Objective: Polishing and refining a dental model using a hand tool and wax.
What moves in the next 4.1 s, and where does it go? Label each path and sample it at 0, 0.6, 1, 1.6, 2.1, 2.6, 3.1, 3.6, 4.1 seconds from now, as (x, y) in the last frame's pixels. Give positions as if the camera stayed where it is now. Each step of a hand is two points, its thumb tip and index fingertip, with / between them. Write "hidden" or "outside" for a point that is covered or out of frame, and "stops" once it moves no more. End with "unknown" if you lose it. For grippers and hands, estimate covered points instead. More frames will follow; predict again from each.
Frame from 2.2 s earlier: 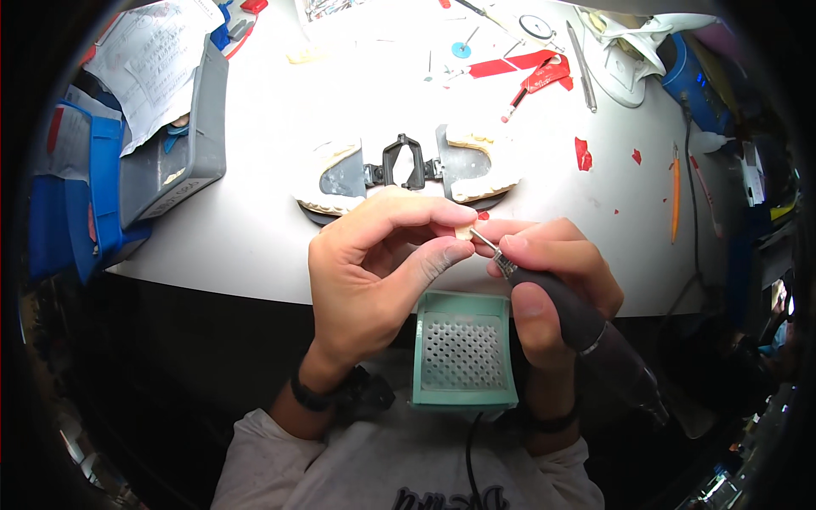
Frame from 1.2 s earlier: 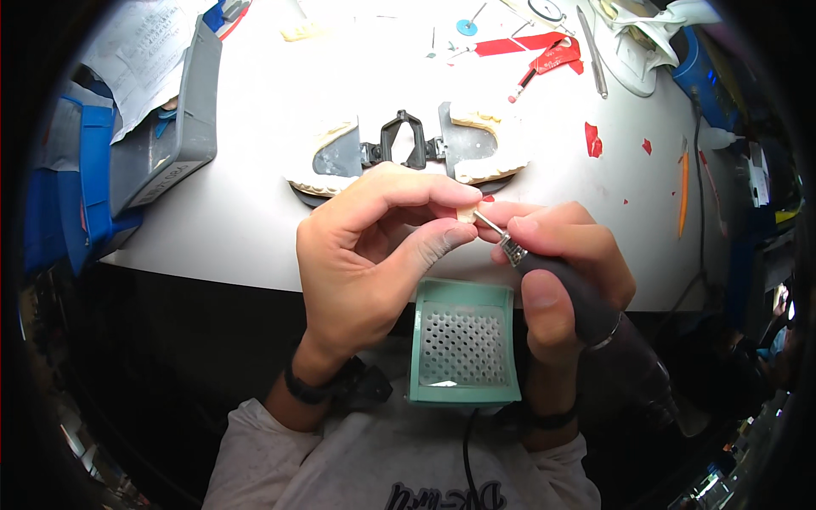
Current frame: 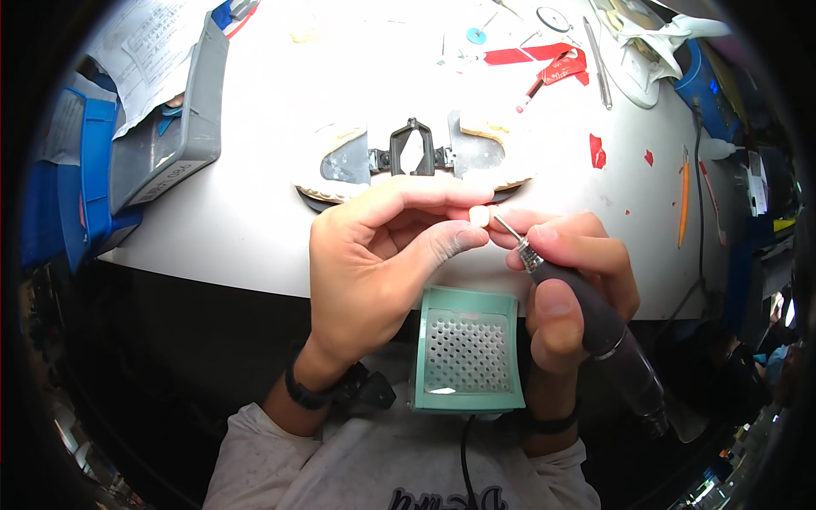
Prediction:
left hand: (467, 232)/(475, 191) (461, 230)/(478, 195) (461, 232)/(478, 198) (454, 230)/(479, 194) (459, 231)/(473, 195) (464, 236)/(468, 197) (460, 235)/(465, 196) (461, 241)/(456, 209) (466, 236)/(458, 207)
right hand: (537, 280)/(545, 231) (519, 280)/(531, 229) (521, 279)/(529, 230) (522, 277)/(527, 230) (526, 279)/(533, 231) (525, 279)/(529, 228) (516, 279)/(518, 233) stops

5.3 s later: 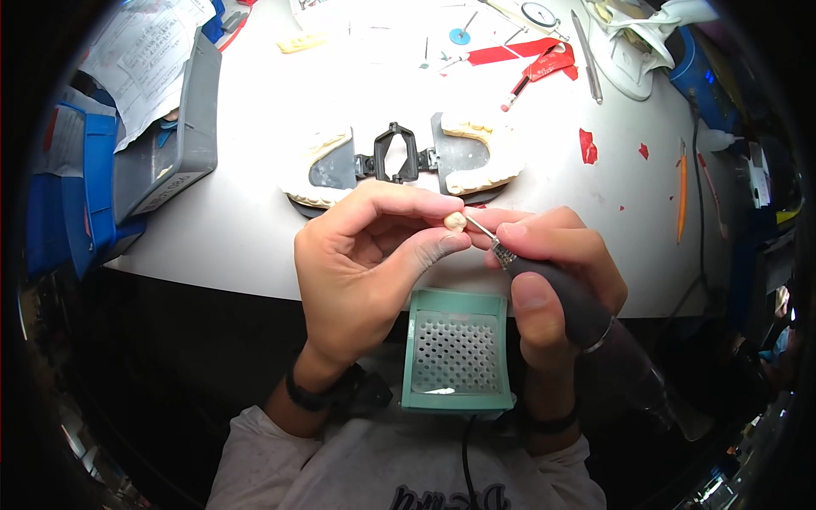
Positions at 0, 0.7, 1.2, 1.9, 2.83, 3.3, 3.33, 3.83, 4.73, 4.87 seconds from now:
dark gray rotary handpiece: (592, 328) (593, 329) (595, 330) (602, 330) (599, 325) (602, 320) stops
right hand: (509, 276)/(511, 232) (510, 279)/(511, 228) (517, 276)/(516, 229) (529, 280)/(525, 226) (510, 281)/(507, 236) (515, 276)/(511, 228) (516, 277)/(511, 229) (527, 279)/(514, 232) (534, 280)/(526, 227) (534, 279)/(529, 228)

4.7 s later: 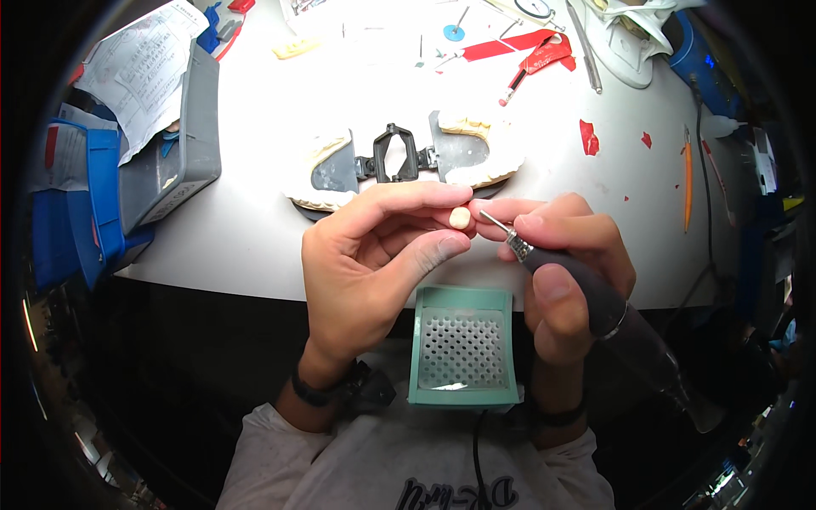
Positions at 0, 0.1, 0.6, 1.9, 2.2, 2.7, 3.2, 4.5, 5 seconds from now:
small ivory dental crown: (459, 218) (460, 216) (460, 223) (459, 216) (459, 214) (457, 216) (456, 218) hidden (477, 128)
dark gray rotary handpiece: (609, 316) (609, 316) (593, 324) (593, 322) (588, 324) (580, 327) (581, 328) (678, 302) (722, 322)
right hand: (537, 275)/(527, 222) (536, 274)/(529, 223) (512, 276)/(514, 228) (511, 268)/(510, 224) (514, 270)/(511, 224) (500, 268)/(501, 226) (497, 267)/(498, 225) (657, 262)/(638, 229) (730, 297)/(695, 301)

